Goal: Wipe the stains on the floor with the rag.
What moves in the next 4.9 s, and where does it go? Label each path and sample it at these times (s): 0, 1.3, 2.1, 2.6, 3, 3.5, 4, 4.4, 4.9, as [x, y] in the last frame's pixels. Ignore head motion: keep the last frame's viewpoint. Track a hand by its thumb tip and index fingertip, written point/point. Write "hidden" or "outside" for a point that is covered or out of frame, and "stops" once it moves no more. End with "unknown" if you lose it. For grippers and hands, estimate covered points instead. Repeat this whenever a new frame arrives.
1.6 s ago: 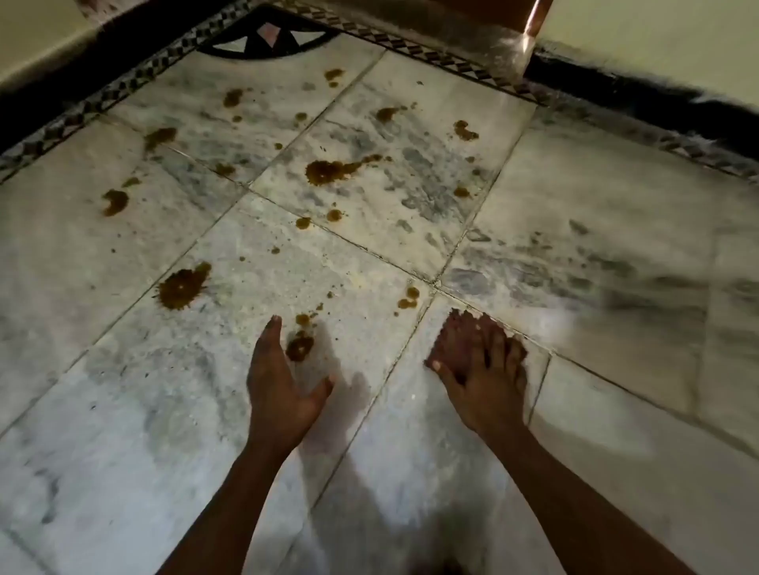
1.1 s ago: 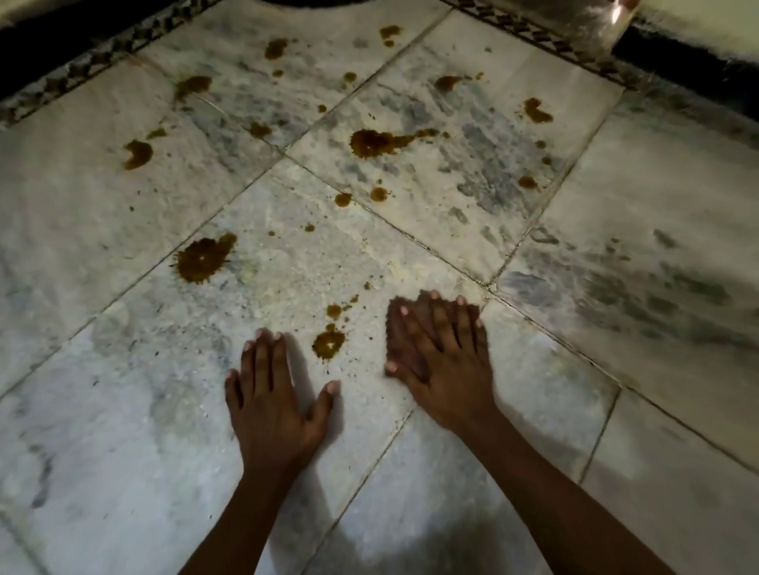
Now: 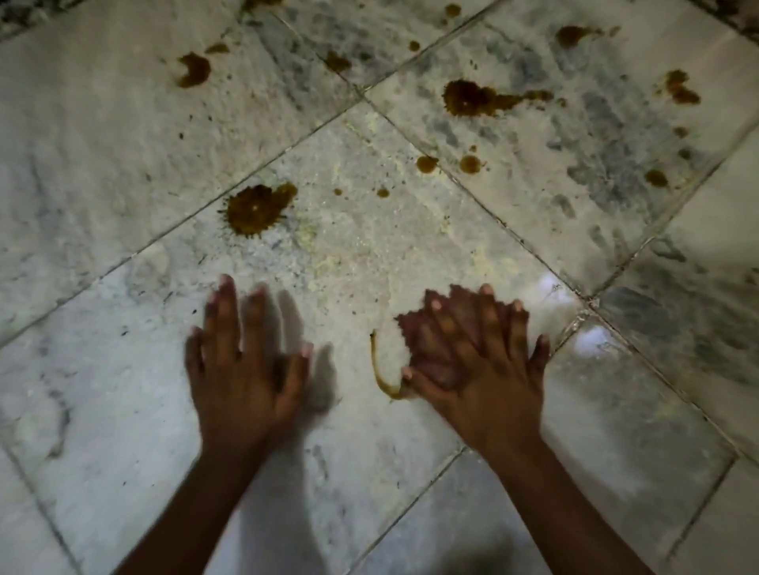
dark maroon rag: [457, 336] [360, 389] [332, 381] [315, 343] [314, 287] [268, 254] [163, 241] [186, 186] [182, 175]
left hand: [301, 345]/[250, 287] [220, 329]/[176, 297] [135, 444]/[91, 411] [130, 376]/[82, 337] [112, 265]/[65, 234] [92, 265]/[63, 245] [85, 271]/[59, 243] [88, 274]/[55, 240] [89, 274]/[50, 241]
right hand: [410, 372]/[446, 303] [334, 438]/[327, 378] [294, 410]/[294, 353] [275, 378]/[276, 325] [287, 318]/[282, 271] [231, 284]/[234, 234] [139, 274]/[123, 230] [162, 221]/[152, 157] [156, 201]/[160, 152]

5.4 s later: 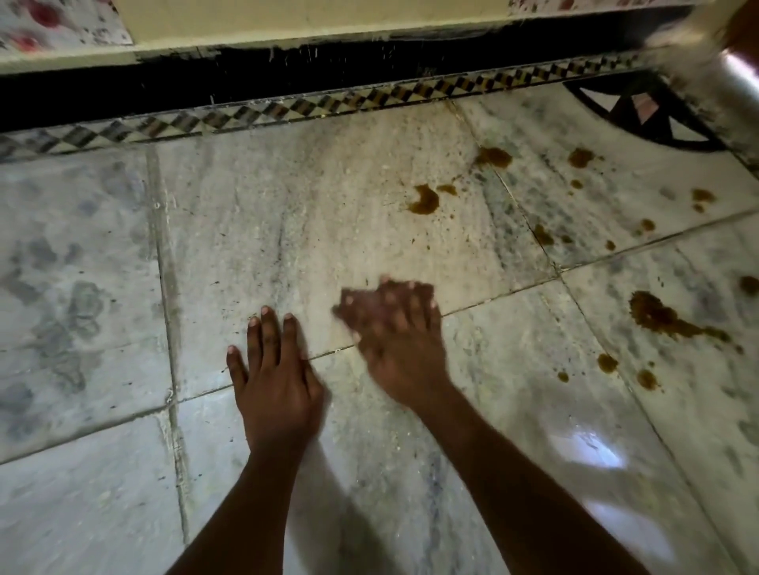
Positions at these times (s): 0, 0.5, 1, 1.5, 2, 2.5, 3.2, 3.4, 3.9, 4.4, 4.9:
dark maroon rag: [385, 309] [368, 327] [366, 339] [354, 360] [278, 342] [291, 365] [224, 376] [233, 497] [264, 468] [188, 531] [296, 530]
left hand: [302, 358]/[282, 315] [301, 357]/[281, 315] [302, 359]/[283, 318] [176, 370]/[149, 334] [119, 373]/[97, 339] [121, 374]/[97, 341] [104, 383]/[99, 347] [102, 407]/[104, 360] [104, 437]/[106, 389] [54, 451]/[55, 408] [152, 484]/[154, 429]
right hand: [364, 331]/[367, 289] [349, 355]/[345, 309] [350, 372]/[341, 325] [342, 386]/[334, 342] [261, 374]/[253, 329] [273, 396]/[271, 347] [191, 407]/[196, 353] [221, 512]/[203, 470] [275, 441]/[288, 401] outside/[145, 554] outside/[259, 543]

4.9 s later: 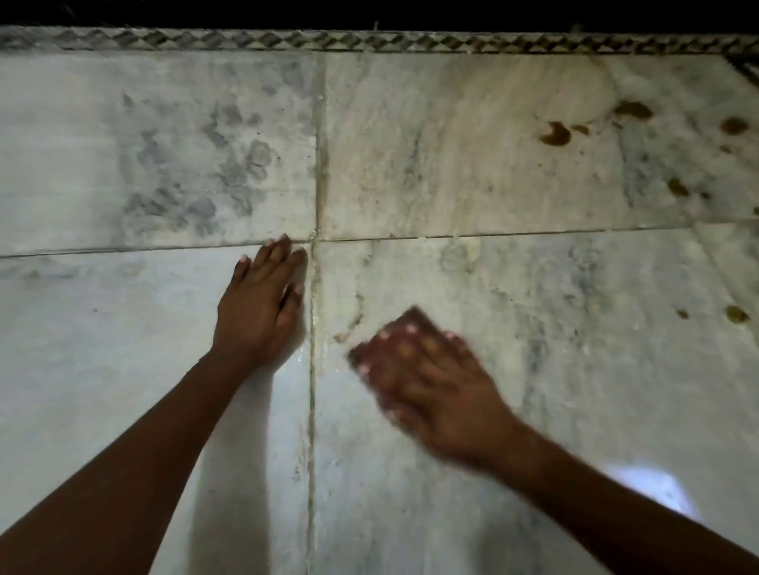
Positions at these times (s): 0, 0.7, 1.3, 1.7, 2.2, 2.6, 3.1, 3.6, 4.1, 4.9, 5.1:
dark maroon rag: [406, 356] [631, 431] outside [728, 376] [683, 346] [593, 272] [580, 245] [574, 204] [569, 191] [442, 118] [491, 131]
left hand: [296, 288]/[300, 253] [516, 352]/[504, 300] [558, 281]/[541, 233] [556, 277]/[545, 229] [554, 271]/[538, 228] [527, 255]/[513, 221] [508, 251]/[486, 223] [509, 254]/[491, 219] [503, 248]/[490, 217] [404, 176]/[383, 155] [404, 176]/[383, 152]
right hand: [395, 398]/[374, 355] [588, 462]/[595, 409] [735, 377]/outside [679, 368]/[707, 345] [637, 352]/[663, 317] [553, 292]/[575, 249] [555, 274]/[556, 234] [540, 213]/[557, 187] [546, 207]/[550, 175] [433, 139]/[422, 115] [465, 146]/[475, 121]

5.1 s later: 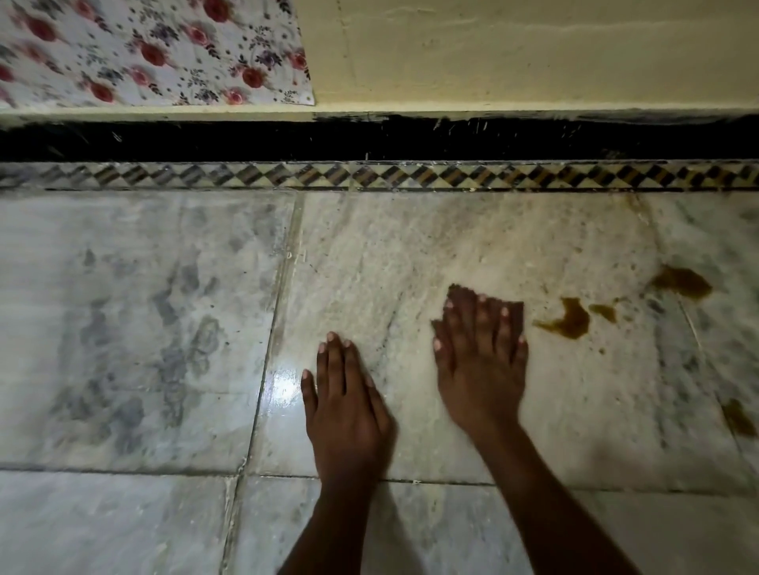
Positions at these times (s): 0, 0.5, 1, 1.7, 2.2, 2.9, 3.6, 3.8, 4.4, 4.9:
dark maroon rag: [479, 322] [462, 330] [483, 355] [557, 284] [518, 275] [218, 332] [370, 314] [386, 307] [470, 252] [468, 256]
left hand: [362, 383]/[343, 343] [364, 385]/[343, 344] [378, 390]/[365, 351] [386, 394]/[381, 348] [388, 389]/[383, 344] [214, 428]/[187, 397] [247, 427]/[229, 385] [329, 381]/[320, 334] [380, 331]/[364, 297] [380, 329]/[362, 294]
right hand: [445, 340]/[461, 303] [434, 354]/[436, 313] [463, 387]/[459, 341] [515, 275]/[543, 253] [488, 286]/[495, 263] [221, 356]/[195, 341] [348, 342]/[349, 297] [372, 330]/[363, 293] [444, 264]/[467, 229] [439, 271]/[451, 235]

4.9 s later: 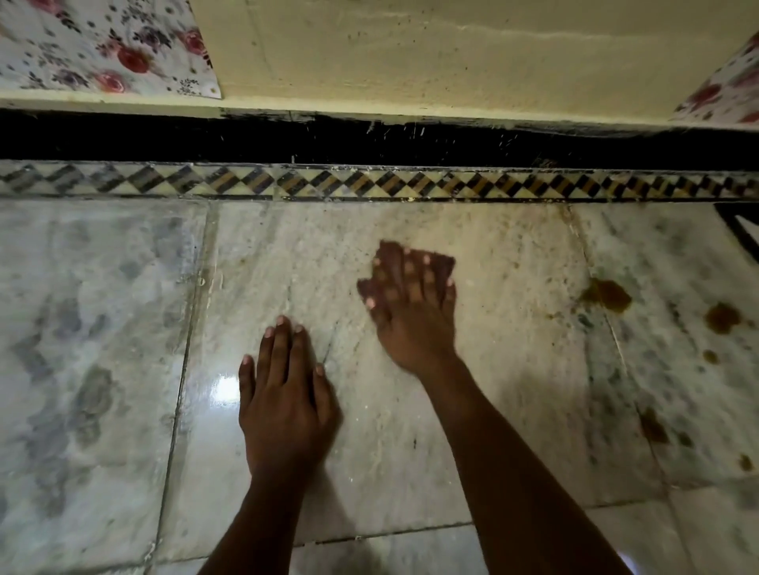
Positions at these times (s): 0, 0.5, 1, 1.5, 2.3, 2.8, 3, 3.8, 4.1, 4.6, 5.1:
dark maroon rag: [408, 277] [431, 279] [479, 298] [480, 289] [493, 222] [442, 231] [321, 235] [385, 193] [464, 272] [553, 270] [644, 287]
left hand: [313, 368]/[292, 327] [313, 364]/[291, 325] [317, 366]/[297, 329] [384, 313]/[378, 274] [385, 309]/[381, 268] [266, 277]/[218, 248] [219, 279]/[171, 258] [219, 275]/[179, 252] [268, 283]/[265, 243] [396, 277]/[393, 240] [448, 275]/[439, 241]
right hand: [377, 294]/[390, 254] [397, 296]/[425, 259] [440, 304]/[464, 272] [447, 300]/[459, 265] [467, 224]/[486, 203] [397, 227]/[429, 204] [297, 256]/[297, 217] [355, 196]/[380, 168] [435, 281]/[457, 251] [519, 265]/[551, 249] [607, 271]/[634, 267]

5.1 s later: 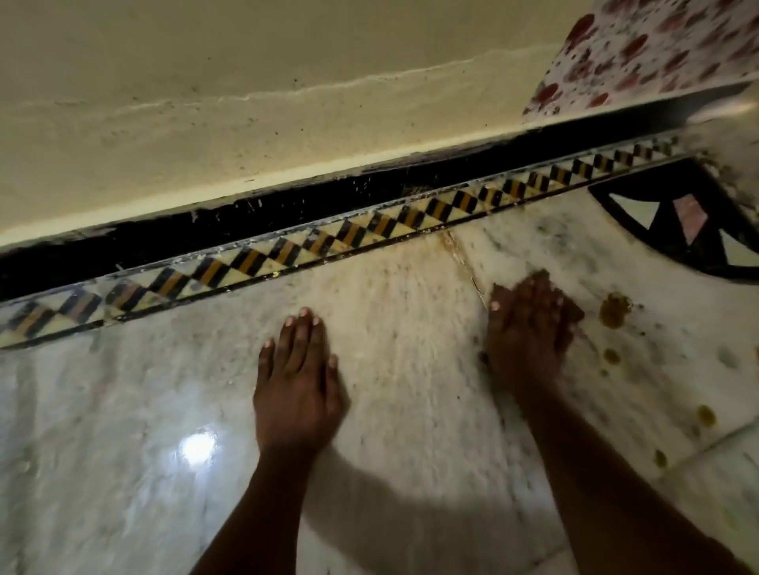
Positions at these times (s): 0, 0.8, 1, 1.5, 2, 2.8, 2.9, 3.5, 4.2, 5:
dark maroon rag: [534, 306] [408, 242] [466, 312] [525, 320] [554, 331] [538, 434] [618, 425] [626, 487] outside outside
left hand: [328, 360]/[312, 319] [328, 360]/[312, 321] [327, 360]/[311, 322] [328, 359]/[310, 320] [334, 365]/[321, 323] [379, 393]/[381, 342] [422, 416]/[429, 362] [502, 507]/[499, 447] outside/[580, 525] outside/[581, 525]
right hand: [494, 300]/[523, 282] [382, 251]/[397, 212] [447, 328]/[449, 293] [494, 328]/[508, 297] [519, 331]/[538, 306] [507, 455]/[513, 410] [587, 418]/[603, 390] [586, 493]/[591, 451] outside outside/[698, 574]

